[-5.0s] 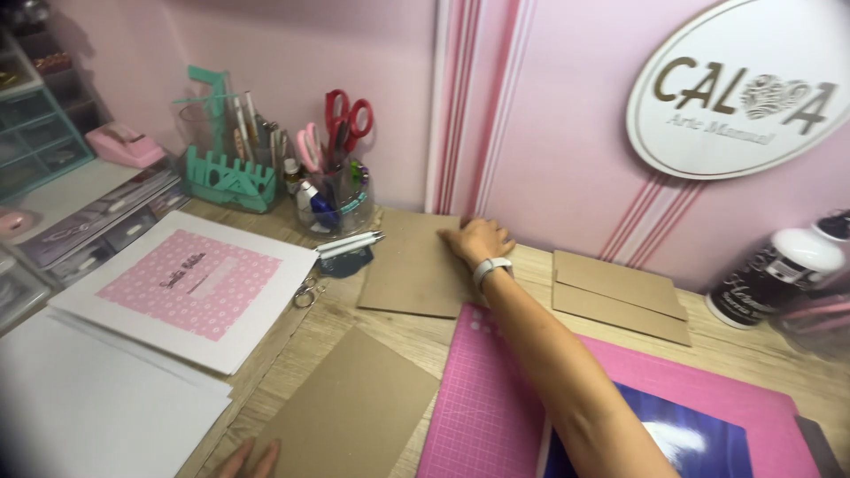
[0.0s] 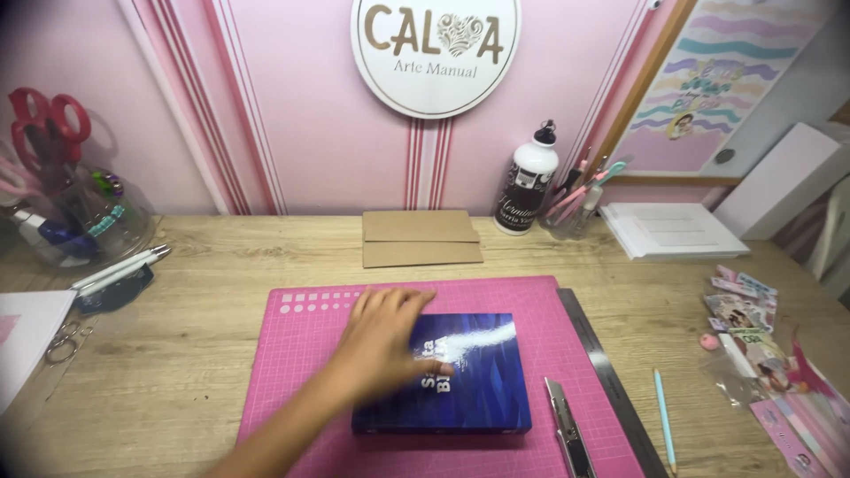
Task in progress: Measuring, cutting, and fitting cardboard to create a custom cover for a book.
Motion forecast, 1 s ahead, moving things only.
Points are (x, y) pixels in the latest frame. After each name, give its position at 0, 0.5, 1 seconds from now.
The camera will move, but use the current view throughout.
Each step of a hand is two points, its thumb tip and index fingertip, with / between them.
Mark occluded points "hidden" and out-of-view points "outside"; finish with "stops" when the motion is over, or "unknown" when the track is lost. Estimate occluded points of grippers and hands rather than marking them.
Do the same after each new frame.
left hand: (444, 379)/(437, 303) (309, 357)/(306, 350) outside/(243, 434)

